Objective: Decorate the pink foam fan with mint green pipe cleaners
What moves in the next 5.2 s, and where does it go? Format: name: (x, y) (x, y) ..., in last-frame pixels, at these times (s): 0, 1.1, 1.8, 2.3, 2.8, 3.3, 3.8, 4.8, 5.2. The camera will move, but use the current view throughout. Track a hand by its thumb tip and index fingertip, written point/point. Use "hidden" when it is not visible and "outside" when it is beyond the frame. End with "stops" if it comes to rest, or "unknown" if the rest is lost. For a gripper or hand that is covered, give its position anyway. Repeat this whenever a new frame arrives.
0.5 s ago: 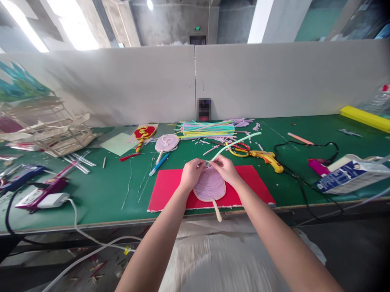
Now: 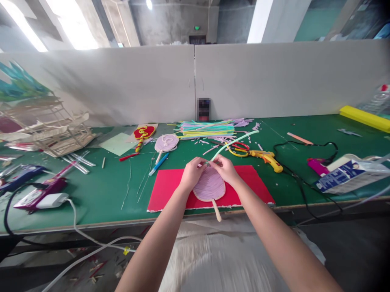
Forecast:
mint green pipe cleaner: (230, 144) (231, 143) (241, 146) (237, 149) (236, 149) (234, 151) (234, 152) (234, 153) (233, 156)
left hand: (205, 165)/(208, 163) (192, 158)/(194, 162) (198, 156)/(199, 160) (205, 162)/(204, 159) (200, 156)/(204, 158) (207, 162)/(206, 158) (207, 162)/(206, 159) (202, 158)/(201, 163) (202, 158)/(201, 163)
right hand: (209, 162)/(212, 164) (210, 162)/(213, 164) (214, 158)/(215, 159) (210, 161)/(211, 160) (218, 154)/(218, 156) (216, 156)/(217, 158) stops

